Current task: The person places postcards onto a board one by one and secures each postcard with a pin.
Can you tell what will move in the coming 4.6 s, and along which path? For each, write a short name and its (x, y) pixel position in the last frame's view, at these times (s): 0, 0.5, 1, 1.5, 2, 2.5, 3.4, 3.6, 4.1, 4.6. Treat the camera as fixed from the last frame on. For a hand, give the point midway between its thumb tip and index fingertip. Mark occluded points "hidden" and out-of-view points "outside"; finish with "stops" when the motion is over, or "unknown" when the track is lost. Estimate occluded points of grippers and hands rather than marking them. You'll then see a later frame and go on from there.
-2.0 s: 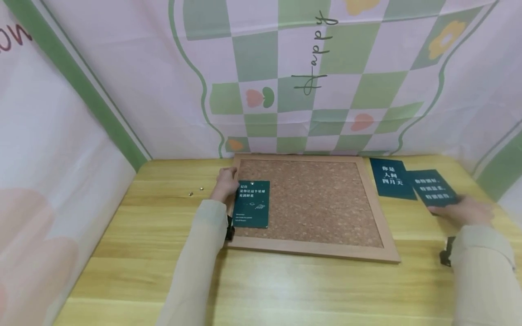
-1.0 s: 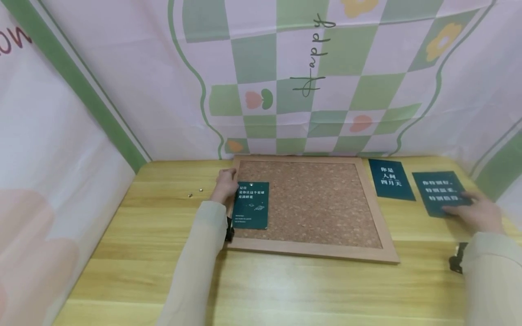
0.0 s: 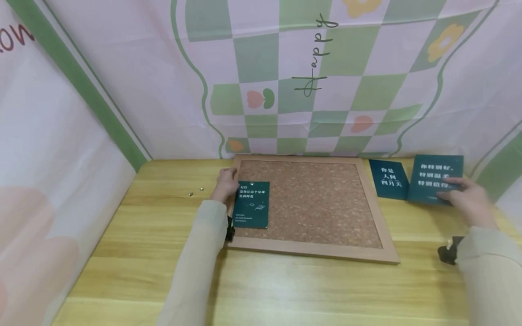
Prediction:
dark green postcard with three lines of white text: (436, 179) (414, 176) (389, 180) (366, 182) (343, 183) (320, 190) (303, 199) (302, 199) (301, 202) (300, 203)
right hand: (453, 182) (428, 181) (405, 186) (379, 187) (356, 188) (334, 196) (318, 204) (316, 204) stops

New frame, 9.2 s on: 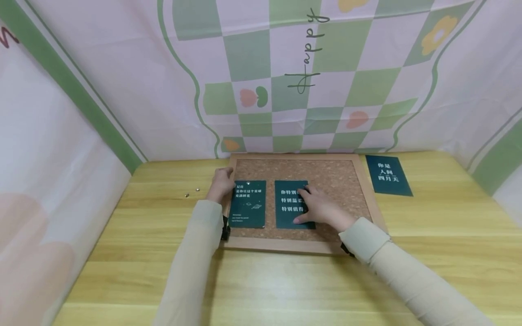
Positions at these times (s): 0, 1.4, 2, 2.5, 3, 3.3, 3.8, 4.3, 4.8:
small metal pin: (197, 190) hidden hidden hidden hidden hidden hidden hidden (223, 175)
left hand: (243, 174) (211, 182) (210, 189) (210, 190) (210, 190) (210, 190) (212, 189) (220, 179) (232, 174)

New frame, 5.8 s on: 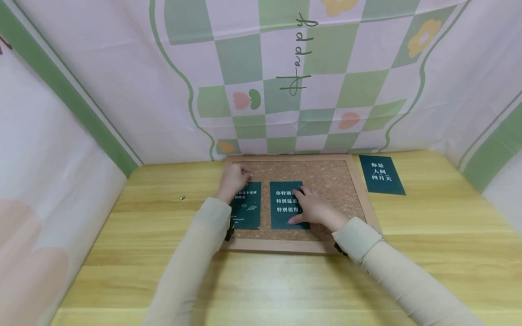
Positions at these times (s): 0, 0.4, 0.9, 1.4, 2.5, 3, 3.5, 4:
small metal pin: (250, 176) (266, 177) (276, 180) (283, 183) stops
left hand: (262, 173) (277, 175) (288, 177) (293, 180) stops

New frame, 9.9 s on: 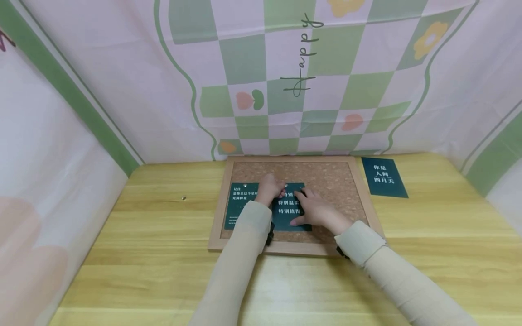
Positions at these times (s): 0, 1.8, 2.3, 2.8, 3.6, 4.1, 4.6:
left hand: (296, 186) (242, 172) (240, 176) (240, 177) unknown

